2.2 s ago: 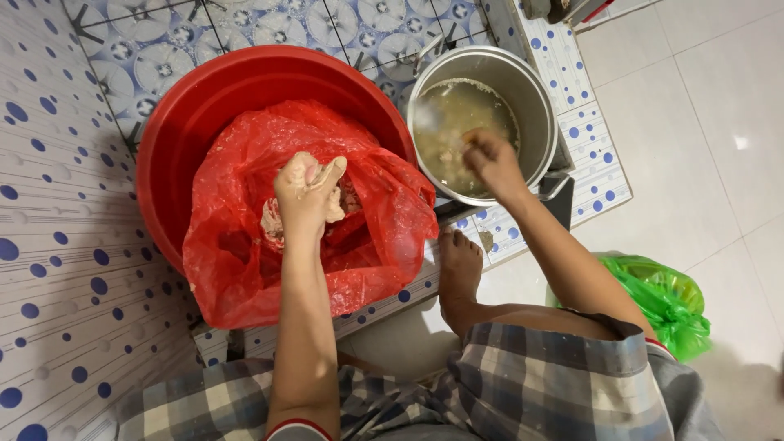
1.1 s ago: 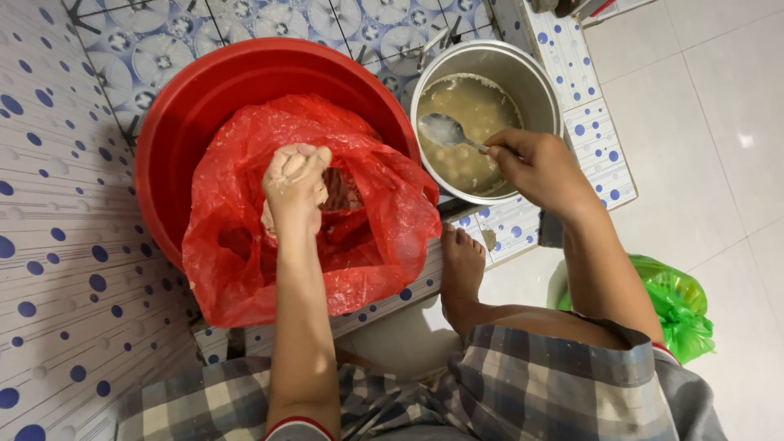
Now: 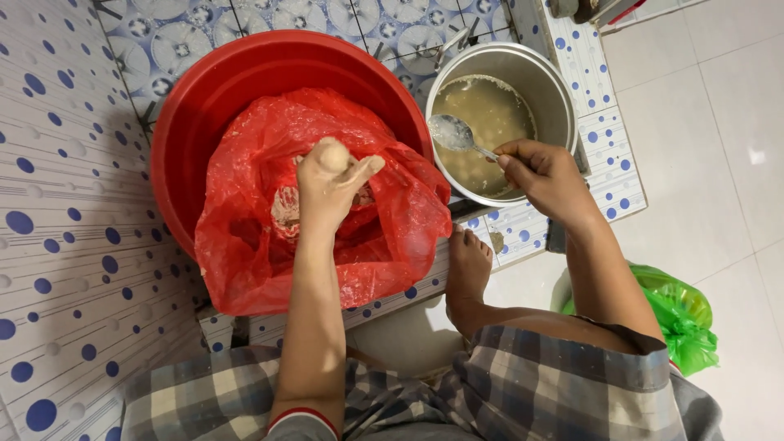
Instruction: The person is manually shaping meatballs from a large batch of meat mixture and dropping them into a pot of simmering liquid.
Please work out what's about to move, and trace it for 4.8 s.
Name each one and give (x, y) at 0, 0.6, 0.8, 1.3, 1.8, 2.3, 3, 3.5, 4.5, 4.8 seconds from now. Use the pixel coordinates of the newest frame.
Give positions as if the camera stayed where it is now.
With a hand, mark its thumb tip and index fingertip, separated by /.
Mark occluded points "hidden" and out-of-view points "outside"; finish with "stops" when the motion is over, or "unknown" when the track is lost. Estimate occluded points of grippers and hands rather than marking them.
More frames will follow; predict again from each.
metal spoon: (463, 140) (463, 141) (463, 141) (463, 140) (461, 140) (458, 140) (388, 151) (386, 175) (494, 123) (413, 142)
handful of meat paste: (331, 159) (325, 167) (333, 158) (333, 163) (338, 154) (341, 158) (359, 176) (356, 180) (332, 167) (343, 179)
left hand: (382, 162)/(356, 169) (364, 162)/(351, 172) (382, 159)/(355, 159) (373, 166)/(356, 166) (382, 156)/(364, 144) (372, 152)/(360, 164) (395, 173)/(378, 184) (376, 181)/(374, 180) (364, 159)/(347, 177) (363, 146)/(333, 172)
right hand: (505, 161)/(493, 163) (503, 162)/(492, 163) (503, 161)/(493, 163) (504, 161)/(493, 164) (504, 161)/(492, 166) (502, 162)/(490, 165) (439, 179)/(427, 165) (424, 196)/(414, 194) (512, 147)/(507, 140) (448, 169)/(441, 159)

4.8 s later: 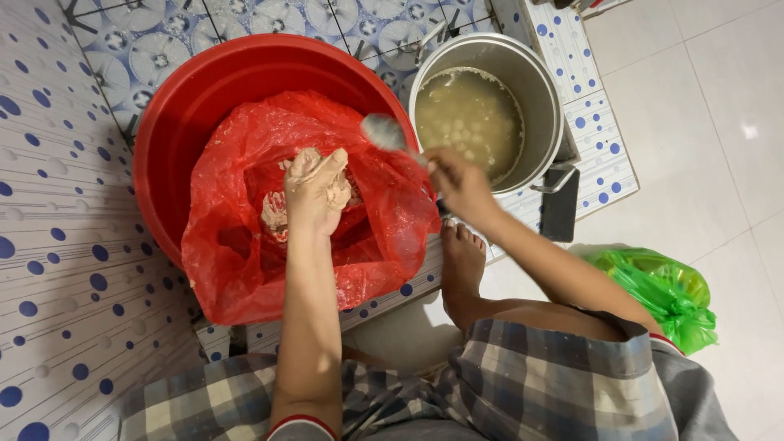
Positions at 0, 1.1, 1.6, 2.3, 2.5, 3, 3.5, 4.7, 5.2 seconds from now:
metal spoon: (394, 140) (356, 182) (351, 191) (352, 198) (356, 190) (404, 143) (411, 142) stops
handful of meat paste: (323, 181) (343, 166) (329, 169) (334, 172) (347, 173) (340, 175) (344, 165) (341, 163) (338, 162)
left hand: (342, 147)/(313, 175) (300, 140)/(329, 147) (283, 153)/(314, 152) (298, 152)/(317, 158) (312, 154)/(333, 156) (335, 138)/(333, 146) (390, 166)/(364, 179) (374, 158)/(360, 148) (388, 161)/(360, 169)
right hand: (432, 165)/(424, 155) (406, 205)/(389, 193) (404, 210)/(383, 193) (407, 223)/(386, 209) (406, 213)/(388, 199) (446, 179)/(436, 166) (453, 174)/(442, 163) stops

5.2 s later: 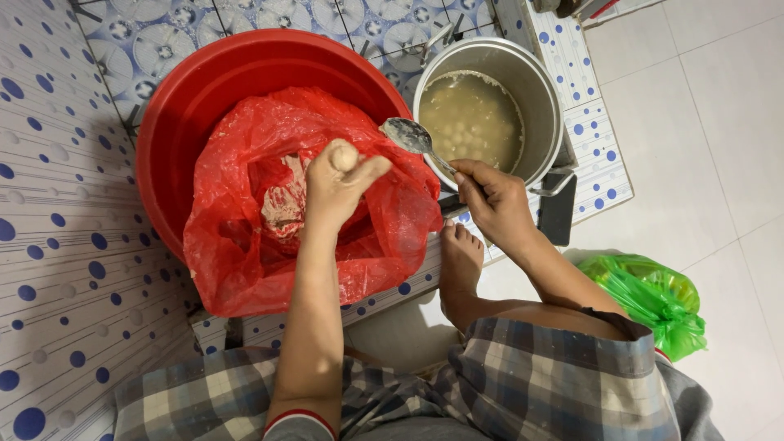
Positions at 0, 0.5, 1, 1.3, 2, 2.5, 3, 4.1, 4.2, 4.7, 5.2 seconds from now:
metal spoon: (418, 142) (418, 142) (418, 141) (393, 151) (382, 183) (466, 152) (475, 150) (479, 156) (479, 156) (483, 156) (489, 153)
handful of meat paste: (343, 159) (344, 166) (351, 162) (359, 171) (349, 180) (325, 178) (298, 197) (276, 197) (276, 196) hidden hidden
meatball: (343, 157) (346, 164) (354, 167) (359, 169) (366, 178) (457, 150) hidden hidden hidden hidden hidden
left hand: (393, 160)/(365, 167) (378, 168)/(363, 170) (385, 156)/(373, 152) (394, 176)/(378, 170) (360, 178)/(358, 184) (347, 179)/(336, 181) (321, 201)/(304, 199) (281, 199)/(282, 192) (281, 201)/(282, 198) (260, 204)/(263, 206) (251, 202)/(248, 186)
right hand: (459, 177)/(449, 168) (459, 178)/(450, 169) (460, 177)/(449, 167) (438, 185)/(423, 168) (420, 196)/(412, 194) (484, 169)/(480, 165) (495, 169)/(491, 163) (504, 173)/(498, 169) (503, 173)/(498, 168) (506, 173)/(502, 168) (514, 175)/(506, 168)

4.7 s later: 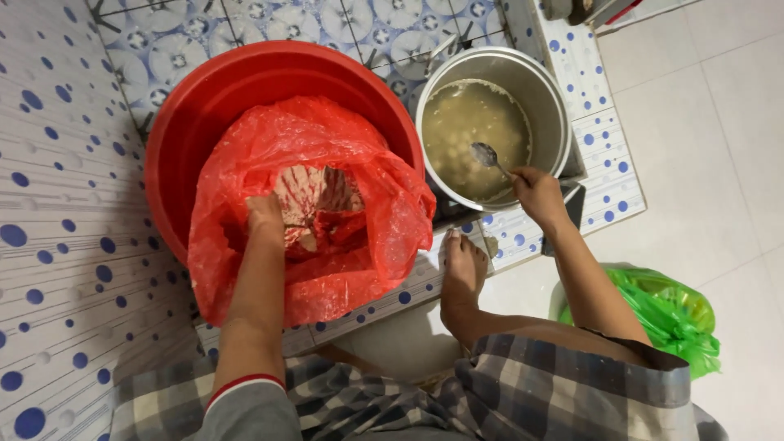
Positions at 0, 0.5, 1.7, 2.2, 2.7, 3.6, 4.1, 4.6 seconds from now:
metal spoon: (491, 160) (498, 158) (508, 133) (646, 135) (592, 187) (462, 175) (458, 184) (457, 184)
handful of meat paste: hidden hidden (296, 167) (306, 179) (305, 177) (316, 177) (321, 178) (321, 181)
left hand: (269, 203)/(271, 205) (260, 201)/(257, 185) (311, 179)/(285, 133) (327, 162)/(302, 162) (311, 152)/(306, 155) (341, 157)/(322, 150) (279, 162)/(327, 166) (352, 166)/(335, 165)
right hand: (514, 178)/(511, 173) (523, 181)/(514, 173) (537, 158)/(532, 153) (625, 172)/(612, 179) (586, 212)/(581, 221) (472, 212)/(468, 213) (478, 216)/(468, 224) (475, 216)/(467, 224)

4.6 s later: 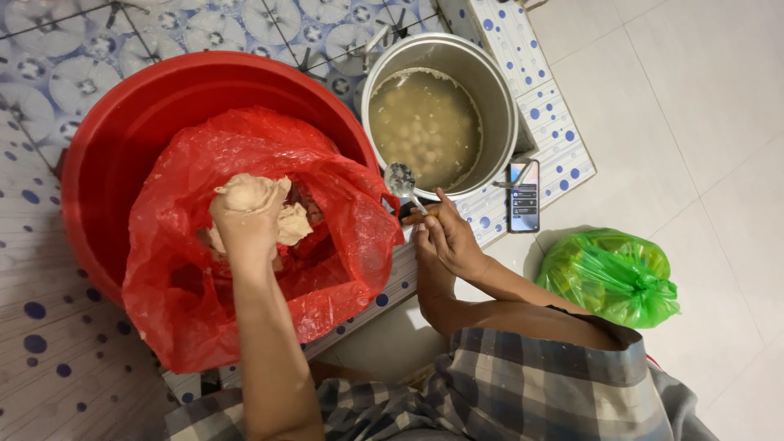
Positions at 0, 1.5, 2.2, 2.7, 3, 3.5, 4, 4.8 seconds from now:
metal spoon: (404, 187) (403, 184) (315, 162) (294, 181) (311, 197) (419, 133) (424, 124) (447, 138)
handful of meat paste: (261, 206) (264, 199) (274, 199) (284, 206) (295, 209) (275, 196) (260, 225) (274, 223)
meatball: hidden hidden (269, 194) (276, 197) (290, 200) (406, 128) hidden hidden
left hand: (292, 184)/(273, 186) (297, 182)/(284, 175) (317, 195)/(298, 184) (315, 193)/(304, 203) (297, 198)/(295, 197) (296, 194)/(287, 196) (275, 234)/(258, 223) (273, 199)/(272, 202)
right hand: (427, 218)/(421, 226) (422, 215)/(421, 228) (366, 188)/(357, 179) (355, 203)/(343, 193) (359, 212)/(346, 211) (441, 150)/(442, 151) (448, 141)/(439, 133) (466, 155)/(466, 151)

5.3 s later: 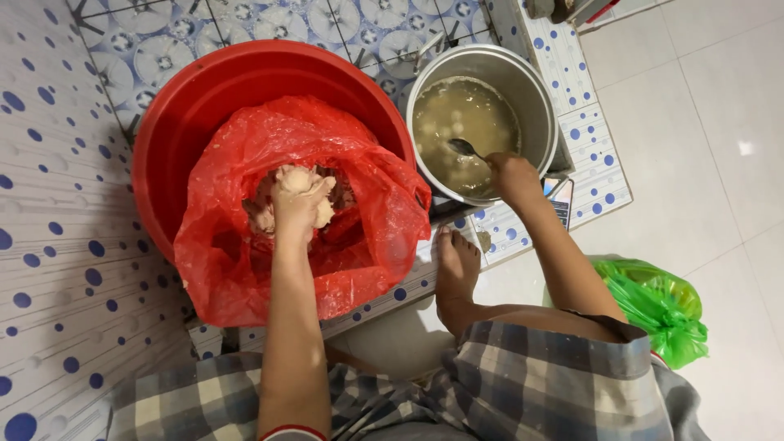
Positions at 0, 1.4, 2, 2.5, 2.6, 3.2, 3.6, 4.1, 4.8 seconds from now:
metal spoon: (468, 151) (470, 148) (469, 149) (470, 149) (471, 149) (470, 144) (399, 128) (336, 169) (427, 143)
handful of meat paste: (301, 194) (313, 187) (306, 186) (302, 185) (302, 188) (303, 187) (311, 182) (325, 194) (317, 183)
meatball: hidden hidden hidden hidden hidden (297, 175) (307, 176) (318, 178) (415, 136)
left hand: (331, 179)/(314, 183) (346, 179)/(333, 167) (340, 167)/(332, 166) (346, 171)/(321, 181) (319, 175)/(322, 189) (340, 172)/(321, 181) (360, 176)/(338, 170) (357, 179)/(345, 179) (335, 182)/(333, 186)
right hand: (493, 165)/(486, 161) (496, 167)/(491, 161) (496, 167)/(492, 162) (497, 169)/(492, 164) (497, 169)/(493, 164) (496, 166)/(491, 160) (446, 163)/(438, 152) (395, 198)/(376, 188) (461, 165)/(457, 170)

